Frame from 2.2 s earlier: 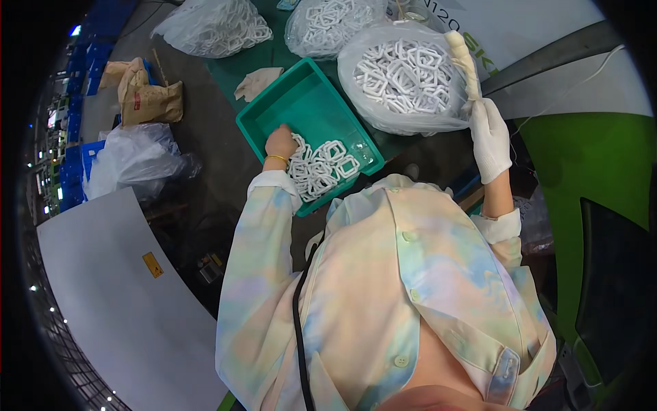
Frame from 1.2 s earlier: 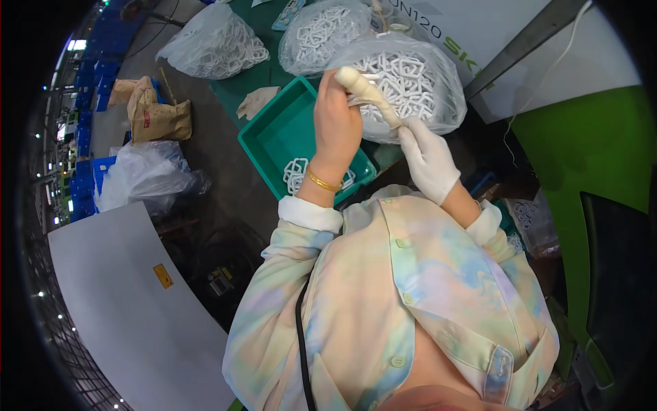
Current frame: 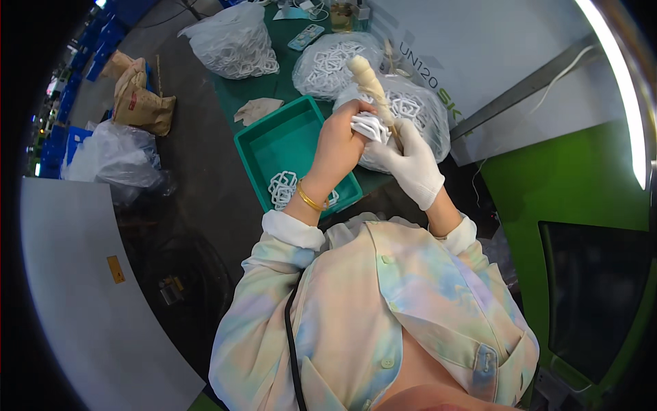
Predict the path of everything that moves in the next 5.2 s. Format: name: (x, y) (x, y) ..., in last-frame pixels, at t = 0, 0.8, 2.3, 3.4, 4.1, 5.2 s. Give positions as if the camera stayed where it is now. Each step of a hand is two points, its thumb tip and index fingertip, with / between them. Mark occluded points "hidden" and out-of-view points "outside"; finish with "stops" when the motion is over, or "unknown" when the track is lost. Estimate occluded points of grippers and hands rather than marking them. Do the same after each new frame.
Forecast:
trimming knife with cream tape-wrapped handle: (374, 89) (363, 106) (391, 97) (407, 104) (456, 124) (426, 116)
bunch of white plastic rings: (372, 127) (323, 121) (342, 125) (350, 117) hidden hidden
left hand: (366, 126)/(371, 112) (335, 107)/(350, 101) (348, 117)/(368, 96) (358, 120)/(367, 90) (331, 110)/(329, 104) (299, 159)/(297, 156)
right hand: (375, 144)/(383, 132) (382, 147)/(379, 144) (397, 140)/(396, 133) (420, 137)/(415, 143) (460, 154)/(450, 160) (434, 149)/(426, 156)

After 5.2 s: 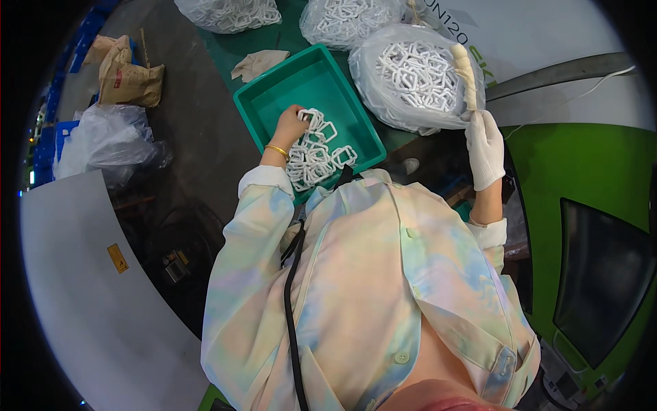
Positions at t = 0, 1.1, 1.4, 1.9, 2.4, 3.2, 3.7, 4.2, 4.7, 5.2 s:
trimming knife with cream tape-wrapped handle: (466, 76) (403, 78) (401, 85) (408, 82) (424, 59) (413, 83) (432, 44) (462, 49) (439, 72) (511, 91)
bunch of white plastic rings: (310, 119) (349, 81) (364, 71) (375, 75) (413, 102) (373, 76) (395, 94) (400, 91) (398, 82) (442, 34)
left hand: (309, 116)/(306, 113) (346, 82)/(353, 72) (359, 78)/(370, 61) (372, 70)/(379, 56) (408, 98)/(413, 82) (379, 66)/(398, 63) (403, 84)/(412, 77) (403, 80)/(418, 78) (403, 79)/(414, 66) (438, 49)/(446, 14)
right hand: (474, 114)/(463, 120) (423, 121)/(418, 119) (417, 125)/(411, 123) (421, 127)/(414, 126) (416, 113)/(428, 97) (432, 124)/(429, 116) (420, 104)/(440, 93) (435, 95)/(450, 90) (450, 115)/(446, 117) (503, 125)/(491, 126)

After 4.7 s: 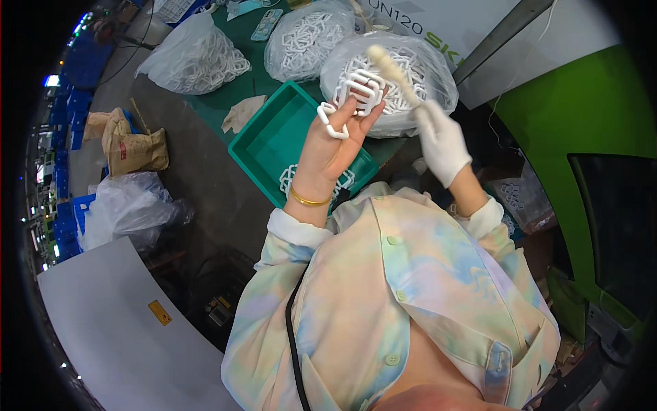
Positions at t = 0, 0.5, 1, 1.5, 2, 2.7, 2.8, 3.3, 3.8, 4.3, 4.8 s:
trimming knife with cream tape-wrapped handle: (394, 74) (472, 65) (461, 69) (455, 66) (452, 65) (450, 64) (448, 65) (448, 70) (445, 70) (430, 66) (354, 94)
bunch of white plastic rings: (352, 101) (380, 37) hidden hidden hidden hidden hidden hidden hidden hidden hidden
bunch of white plastic rings: hidden hidden hidden hidden hidden hidden hidden (320, 154) (315, 164) (315, 157) (329, 116)
left hand: (354, 97)/(363, 80) (382, 53)/(376, 16) (320, 58)/(339, 71) outside outside (200, 348)/(337, 350) (195, 339)/(329, 340) (316, 144)/(313, 139) (312, 165)/(306, 161) (311, 159)/(310, 152) (325, 113)/(326, 100)
right hand: (418, 113)/(417, 115) (476, 103)/(466, 108) (468, 104)/(460, 110) (464, 108)/(456, 112) (462, 106)/(453, 111) (460, 103)/(452, 108) (459, 105)/(450, 110) (458, 108)/(450, 112) (457, 107)/(448, 112) (444, 103)/(436, 110) (385, 128)/(376, 129)

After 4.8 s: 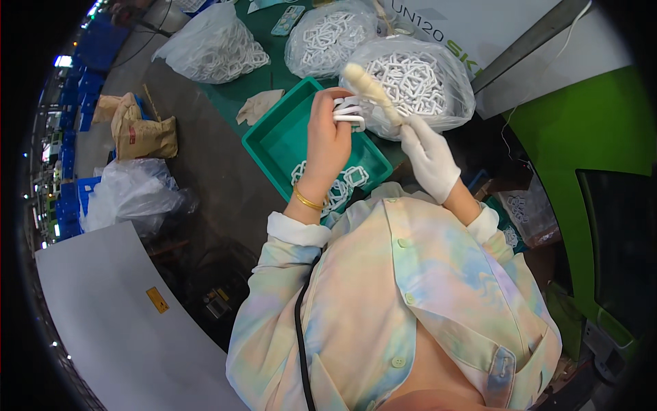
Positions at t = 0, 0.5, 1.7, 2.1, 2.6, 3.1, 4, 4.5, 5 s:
trimming knife with cream tape-wrapped handle: (376, 94) (392, 101) (389, 95) (380, 75) (405, 57) (407, 69) (475, 79) (466, 78) (492, 32)
bunch of white plastic rings: (349, 113) (352, 103) (365, 111) (377, 112) (380, 105) (372, 102) (397, 61) hidden hidden
open clear plastic bag of white rings: (409, 87) (409, 87) (409, 87) (409, 87) (409, 87) (409, 87) (409, 87) (402, 91) (395, 74)
left hand: (345, 110)/(348, 97) (342, 106)/(347, 91) (370, 103)/(385, 98) (389, 105)/(404, 98) (386, 101)/(400, 89) (382, 98)/(391, 78) (399, 72)/(404, 45) (363, 74)/(348, 58) (334, 25)/(344, 21)
right hand: (404, 129)/(394, 130) (412, 141)/(403, 150) (417, 135)/(418, 134) (405, 119)/(406, 112) (401, 113)/(416, 105) (422, 113)/(426, 113) (483, 117)/(475, 125) (466, 106)/(472, 100) (468, 51)/(462, 50)

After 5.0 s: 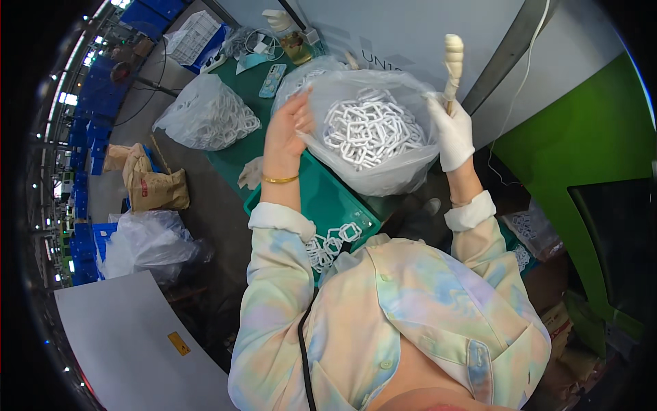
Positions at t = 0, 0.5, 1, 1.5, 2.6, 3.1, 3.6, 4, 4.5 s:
trimming knife with cream tape-wrapped handle: (454, 69) (443, 95) (443, 98) (457, 98) (442, 101) (412, 137) (424, 129) stops
bunch of white plastic rings: hidden hidden hidden hidden hidden hidden hidden (309, 226) (330, 210)
open clear plastic bag of white rings: (371, 130) (372, 140) (376, 146) (381, 149) (382, 146) (386, 142) stops
left hand: (303, 96)/(311, 90) (390, 150)/(399, 134) (396, 147)/(392, 128) (374, 144)/(378, 124) (374, 145)/(372, 124) (325, 213)/(318, 202) (348, 224)/(345, 219) (307, 227)/(306, 222) (326, 210)/(322, 204)
right hand: (431, 98)/(427, 96) (438, 127)/(436, 129) (440, 131)/(438, 131) (451, 132)/(446, 127) (440, 139)/(449, 129) (427, 166)/(431, 163) (435, 160)/(435, 161) stops

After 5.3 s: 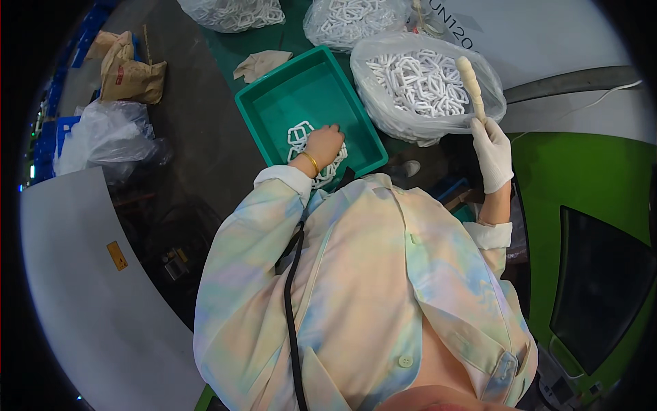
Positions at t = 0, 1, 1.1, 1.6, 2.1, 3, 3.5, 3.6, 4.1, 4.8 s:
trimming knife with cream tape-wrapped handle: (472, 85) (415, 62) (411, 70) (427, 63) (403, 62) (440, 49) (391, 67) (436, 54) (428, 75) (509, 101)
bunch of white plastic rings: (340, 148) (383, 103) (375, 90) (403, 97) (398, 95) (396, 102) (403, 90) (400, 92) (388, 90) hidden
left hand: (333, 145)/(337, 140) (375, 111)/(390, 94) (368, 99)/(381, 81) (395, 94)/(405, 77) (393, 91)/(398, 83) (408, 96)/(420, 86) (405, 91)/(420, 82) (404, 90)/(419, 75) (397, 86)/(414, 66) (391, 71)/(405, 36)
right hand: (473, 120)/(469, 120) (416, 108)/(409, 105) (416, 117)/(407, 114) (412, 116)/(415, 106) (415, 114)/(420, 106) (429, 105)/(435, 99) (403, 119)/(425, 110) (420, 108)/(436, 105) (450, 118)/(442, 123) (503, 137)/(491, 141)

